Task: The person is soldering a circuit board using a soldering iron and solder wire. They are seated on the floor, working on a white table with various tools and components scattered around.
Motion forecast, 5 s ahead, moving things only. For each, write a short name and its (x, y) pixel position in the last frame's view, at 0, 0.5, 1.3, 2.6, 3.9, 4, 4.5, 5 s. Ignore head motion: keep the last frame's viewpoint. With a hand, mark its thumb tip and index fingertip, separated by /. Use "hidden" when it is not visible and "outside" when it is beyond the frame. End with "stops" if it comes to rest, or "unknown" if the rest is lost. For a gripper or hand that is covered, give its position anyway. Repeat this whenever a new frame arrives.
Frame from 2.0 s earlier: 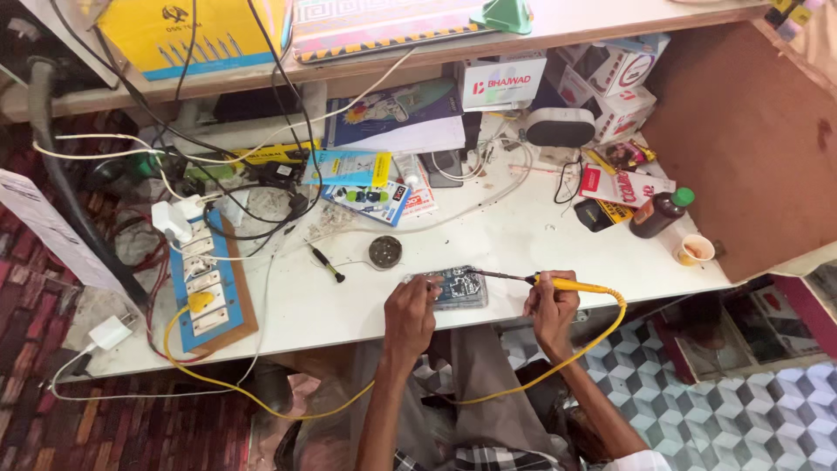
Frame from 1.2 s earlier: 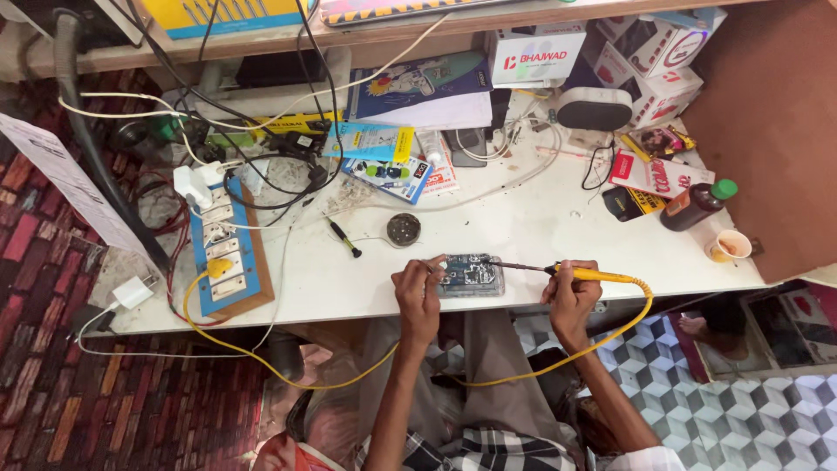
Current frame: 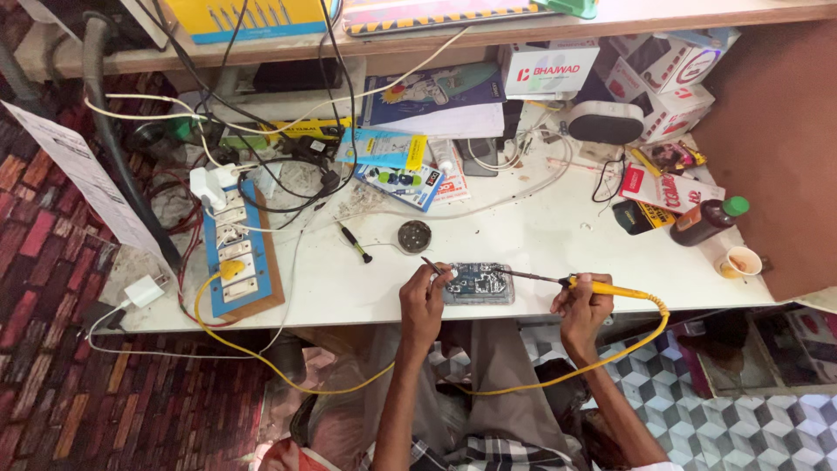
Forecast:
metal tweezers: (433, 266) (421, 264) (416, 267) (418, 267) (417, 258) (420, 256) (425, 255) (427, 255)
left hand: (447, 272)/(446, 269) (437, 274)/(396, 246) (424, 274)/(399, 248) (429, 267)/(390, 248) (415, 258)/(390, 234) (417, 256)/(394, 233) (423, 254)/(404, 232) (425, 256)/(405, 236)

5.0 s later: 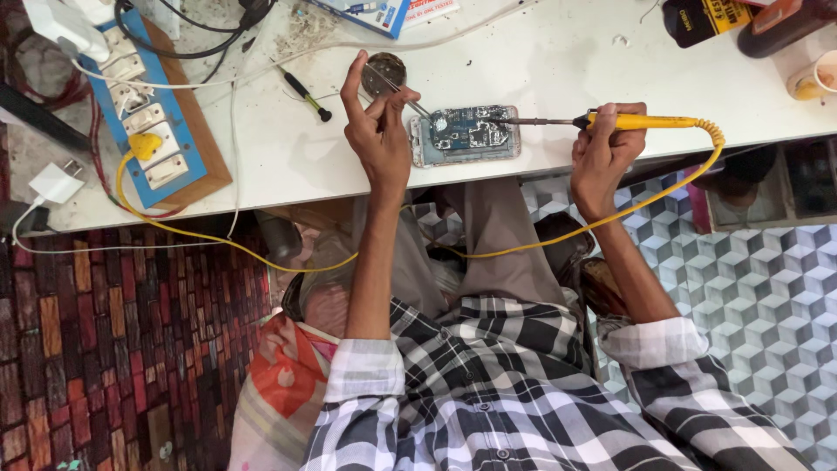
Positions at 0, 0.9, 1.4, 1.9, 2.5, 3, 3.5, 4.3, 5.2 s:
metal tweezers: (398, 92) (400, 89) (402, 89) (403, 74) (404, 85) (413, 91) (442, 102) (439, 116) hidden
left hand: (396, 93)/(364, 63) (399, 88)/(363, 58) (401, 90)/(368, 57) (409, 71)/(371, 31) (407, 85)/(372, 45) (425, 97)/(396, 61) (440, 109)/(439, 103) (429, 121)/(430, 104) (425, 124)/(426, 106)

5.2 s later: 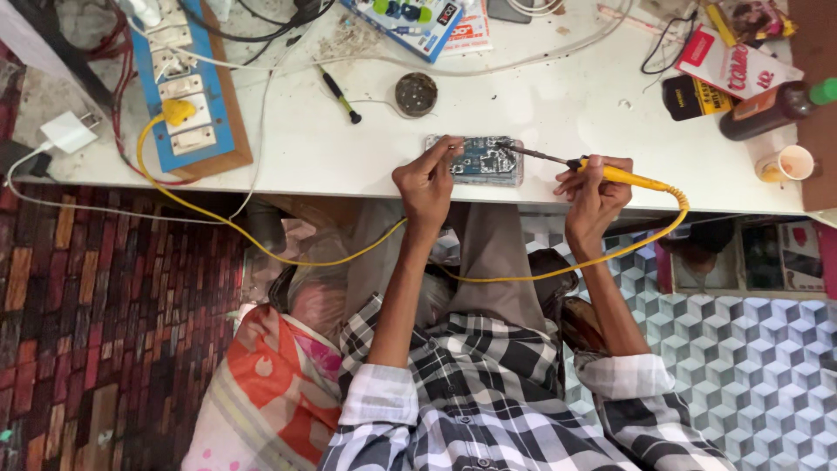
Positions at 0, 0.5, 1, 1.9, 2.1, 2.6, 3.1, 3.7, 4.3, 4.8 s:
yellow soldering iron: (604, 171) (598, 171) (600, 171) (601, 168) (601, 169) (599, 170) (599, 171) (623, 168) (613, 172) (610, 173)
right hand: (600, 156)/(594, 162) (592, 158)/(588, 161) (592, 161)/(590, 159) (592, 157)/(589, 159) (594, 156)/(590, 159) (589, 157)/(585, 160) (592, 158)/(588, 163) (631, 151)/(610, 163) (614, 155)/(602, 169) (610, 154)/(602, 176)

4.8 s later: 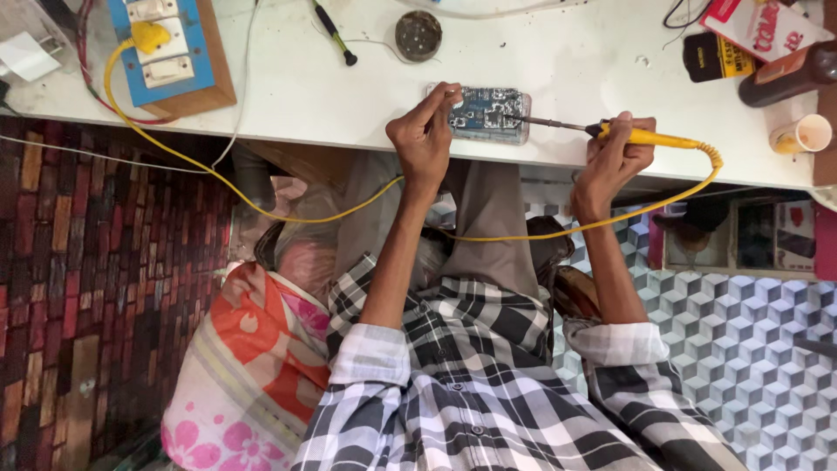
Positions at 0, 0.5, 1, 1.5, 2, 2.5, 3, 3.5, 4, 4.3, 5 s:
right hand: (628, 114)/(616, 138) (628, 115)/(614, 137) (635, 126)/(618, 143) (611, 128)/(610, 136) (612, 120)/(610, 130) (608, 118)/(609, 127) (617, 117)/(617, 130) (597, 118)/(601, 125) (594, 117)/(597, 124) (598, 115)/(600, 122) (617, 111)/(609, 124)

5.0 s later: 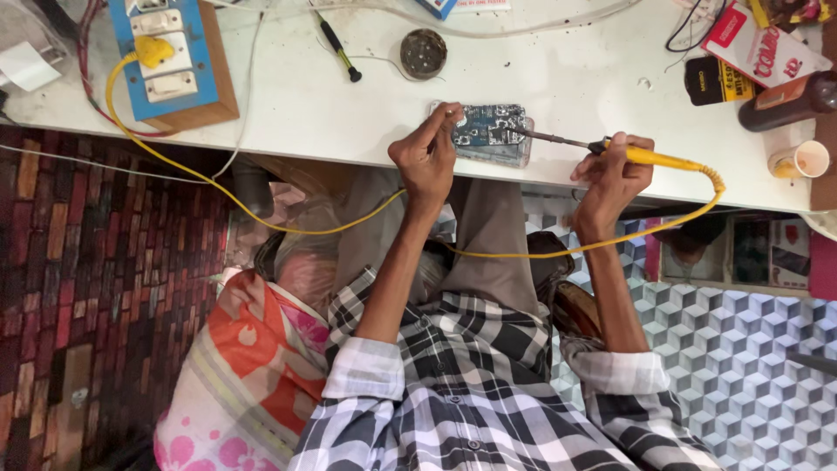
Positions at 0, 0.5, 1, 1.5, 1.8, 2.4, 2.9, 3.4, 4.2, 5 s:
yellow soldering iron: (629, 153) (592, 159) (589, 159) (593, 161) (594, 162) (594, 161) (593, 159) (595, 153) (596, 148) (595, 155)
right hand: (623, 134)/(614, 146) (578, 144)/(580, 151) (576, 144)/(578, 149) (579, 145)/(583, 152) (581, 147)/(584, 153) (580, 146)/(584, 153) (582, 144)/(582, 151) stops

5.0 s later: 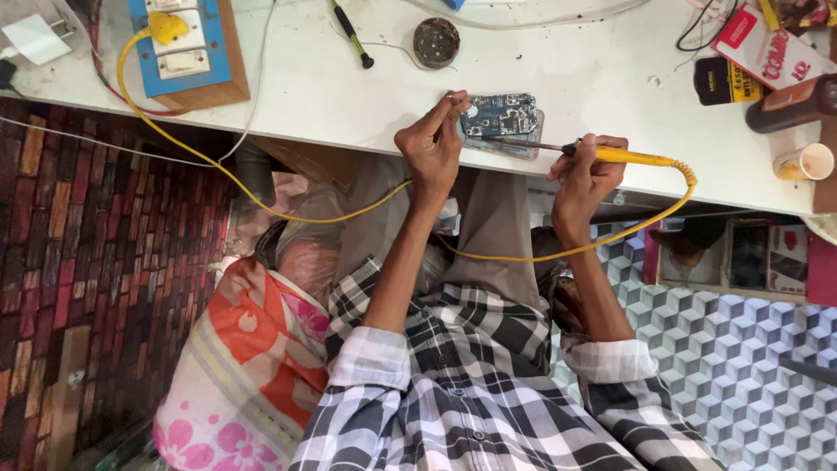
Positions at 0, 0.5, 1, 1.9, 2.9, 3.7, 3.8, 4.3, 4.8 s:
yellow soldering iron: (602, 153) (600, 152) (603, 156) (607, 157) (603, 156) (606, 152) (603, 151) (617, 161) (631, 156)
metal tweezers: (455, 98) (457, 103) (451, 101) (450, 99) (449, 100) (451, 97) (452, 97) (449, 98) (450, 76)
left hand: (456, 105)/(453, 87) (454, 109)/(454, 91) (453, 106)/(451, 87) (451, 107)/(450, 88) (451, 105)/(450, 87) (454, 102)/(454, 86) (453, 104)/(454, 87) (454, 103)/(453, 86) (459, 87)/(464, 74)
right hand: (591, 136)/(589, 144) (589, 136)/(588, 144) (592, 139)/(592, 146) (596, 140)/(597, 147) (592, 138)/(591, 146) (593, 134)/(591, 142) (591, 135)/(590, 143) (607, 142)/(603, 151) (622, 141)/(628, 138)

